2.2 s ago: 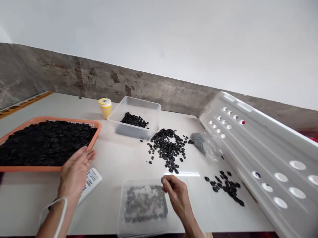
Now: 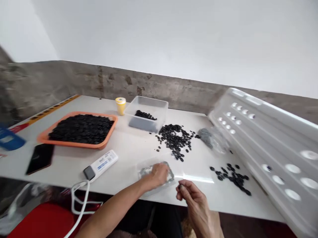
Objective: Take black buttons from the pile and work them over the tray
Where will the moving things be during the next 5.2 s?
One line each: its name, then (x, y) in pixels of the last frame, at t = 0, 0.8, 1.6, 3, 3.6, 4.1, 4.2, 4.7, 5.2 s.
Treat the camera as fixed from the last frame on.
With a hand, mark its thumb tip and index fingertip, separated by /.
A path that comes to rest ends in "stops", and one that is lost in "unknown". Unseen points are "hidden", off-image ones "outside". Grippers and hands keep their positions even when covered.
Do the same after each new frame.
clear shallow tray of small metal parts: (156, 177) (159, 169) stops
black button: (179, 187) (166, 177) (159, 175) (160, 180) (163, 179) (161, 182) (161, 183) (161, 180) (165, 179)
left hand: (172, 174)/(172, 171) (155, 169)/(156, 167) (157, 169)/(158, 174) (157, 180)/(164, 177) (159, 180)/(162, 182) (158, 182)/(161, 187) (158, 182)/(160, 187) (158, 177)/(160, 184) (155, 168)/(154, 169)
right hand: (179, 184)/(178, 183) (166, 179)/(163, 176) (160, 176)/(159, 175) (161, 181)/(159, 184) (165, 177)/(162, 182) (163, 181)/(160, 187) (162, 182)/(159, 188) (162, 178)/(158, 182) (165, 176)/(164, 180)

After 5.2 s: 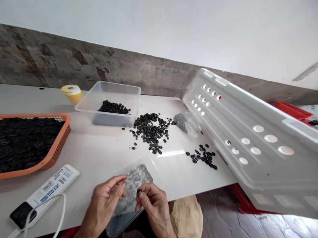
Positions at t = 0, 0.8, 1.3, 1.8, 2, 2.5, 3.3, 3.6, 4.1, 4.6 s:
black button: (139, 192) (153, 191) (149, 186) (140, 178) (142, 180) (134, 181) (141, 178) (138, 180) (138, 184) (132, 190)
black button: hidden hidden (153, 136) (125, 161) (120, 164) (130, 174) (127, 183) (128, 186) (128, 189) (125, 191)
left hand: (125, 180)/(128, 177) (158, 146)/(158, 142) (154, 137)/(156, 133) (124, 160)/(129, 159) (120, 160)/(126, 163) (128, 171)/(131, 170) (128, 182)/(134, 173) (130, 185)/(134, 178) (129, 190)/(131, 181) (126, 194)/(126, 181)
right hand: (139, 190)/(138, 193) (156, 189)/(152, 190) (152, 184)/(149, 186) (141, 175)/(143, 181) (143, 178)/(144, 182) (137, 179)/(133, 180) (142, 176)/(140, 179) (139, 178)/(139, 183) (138, 181)/(138, 186) (134, 188)/(133, 185)

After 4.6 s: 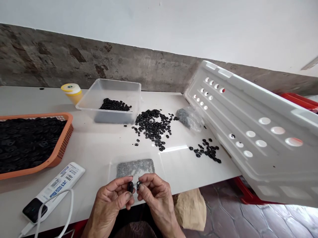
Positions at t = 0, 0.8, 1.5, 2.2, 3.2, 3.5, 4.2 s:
black button: (138, 186) (138, 187) (136, 188) (139, 191) (136, 187) (136, 190) (135, 195)
black button: (131, 187) (132, 187) (133, 191) (136, 192) (134, 189) (133, 189) (132, 194)
left hand: (132, 190)/(132, 178) (134, 191)/(134, 179) (133, 194)/(135, 182) (135, 198)/(139, 184) (133, 194)/(136, 178) (132, 189)/(136, 181) (134, 191)/(138, 197)
right hand: (140, 184)/(139, 182) (139, 186)/(138, 186) (136, 188)/(136, 187) (140, 190)/(139, 190) (137, 187)/(137, 187) (138, 189)/(136, 188) (137, 193)/(139, 191)

